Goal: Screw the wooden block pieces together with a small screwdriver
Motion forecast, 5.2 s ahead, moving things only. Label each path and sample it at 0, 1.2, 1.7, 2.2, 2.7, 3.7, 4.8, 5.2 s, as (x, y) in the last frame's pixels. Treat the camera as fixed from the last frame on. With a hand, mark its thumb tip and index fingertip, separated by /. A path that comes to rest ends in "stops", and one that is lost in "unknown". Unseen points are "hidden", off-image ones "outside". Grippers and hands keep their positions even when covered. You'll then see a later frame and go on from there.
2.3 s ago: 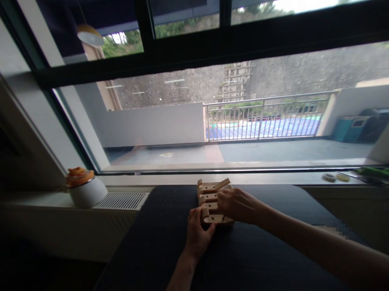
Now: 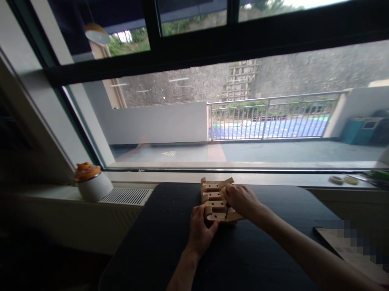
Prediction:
right hand: (224, 189)/(228, 195) (230, 206)/(226, 206) (225, 201)/(230, 201) (233, 204)/(231, 206) (230, 206)/(229, 204) (230, 208)/(227, 213) (225, 204)/(228, 206) (234, 207)/(230, 202)

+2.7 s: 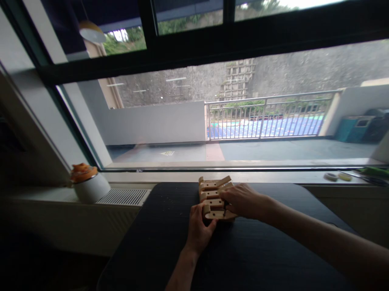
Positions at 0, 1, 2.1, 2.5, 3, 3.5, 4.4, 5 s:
right hand: (228, 203)/(227, 202) (227, 206)/(225, 210) (223, 201)/(226, 203) (232, 204)/(228, 200) (227, 202)/(229, 203) (228, 203)/(224, 203) unknown

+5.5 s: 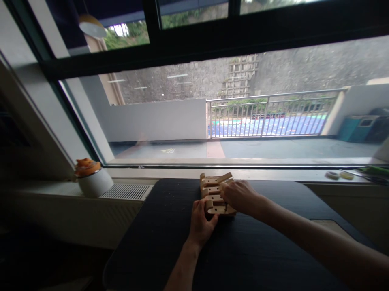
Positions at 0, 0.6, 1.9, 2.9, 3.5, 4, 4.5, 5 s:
wooden hook rack assembly: (218, 195) (218, 194) (218, 195) (230, 200) stops
small black-handled screwdriver: (227, 203) (228, 202) (227, 202) (240, 205) stops
left hand: (215, 213)/(210, 200) (215, 214)/(210, 200) (215, 213)/(210, 200) (224, 220)/(220, 207) stops
right hand: (224, 192)/(227, 195) (231, 200)/(234, 203) (226, 197)/(228, 198) (238, 195)/(239, 199) (238, 198)/(239, 203) (239, 193)/(242, 197) (239, 195)/(242, 199) (244, 200)/(243, 202)

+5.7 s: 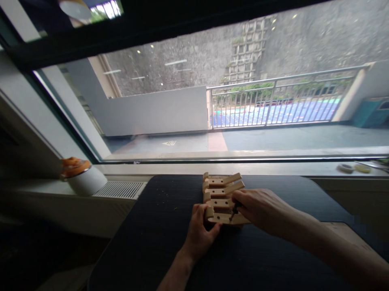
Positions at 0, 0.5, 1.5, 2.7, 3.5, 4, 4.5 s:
small black-handled screwdriver: (235, 209) (237, 209) (234, 215) hidden hidden (249, 204) (253, 206)
left hand: (216, 223)/(212, 210) (217, 222)/(212, 209) (217, 223)/(212, 210) (216, 224)/(211, 209) (216, 223)/(211, 208) (215, 222)/(209, 204) (227, 233)/(231, 210)
right hand: (242, 206)/(240, 207) (236, 205)/(239, 205) (240, 211)/(234, 213) unknown

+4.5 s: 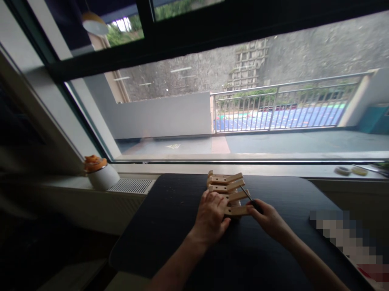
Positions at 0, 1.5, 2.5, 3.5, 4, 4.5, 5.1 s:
small black-handled screwdriver: (251, 200) (262, 195) (258, 229) (243, 201) (236, 203) (243, 201) (244, 203)
left hand: (228, 221)/(231, 201) (233, 199)/(232, 192) (223, 215)/(208, 188) (221, 213)/(208, 188) (214, 208)/(207, 187) (216, 211)/(207, 193) (215, 214)/(203, 188)
right hand: (247, 206)/(246, 209) (262, 200)/(255, 202) (249, 226)/(244, 216) (250, 203)/(243, 201) (239, 199)/(238, 206) (246, 208)/(245, 207) (245, 209)/(245, 211)

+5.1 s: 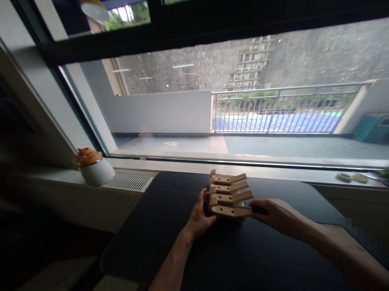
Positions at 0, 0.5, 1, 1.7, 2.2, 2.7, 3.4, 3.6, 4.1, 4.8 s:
small black-handled screwdriver: (251, 208) (246, 207) (242, 205) (236, 203) (234, 205) (236, 203) stops
left hand: (218, 217)/(206, 189) (219, 217)/(210, 192) (218, 216)/(209, 195) stops

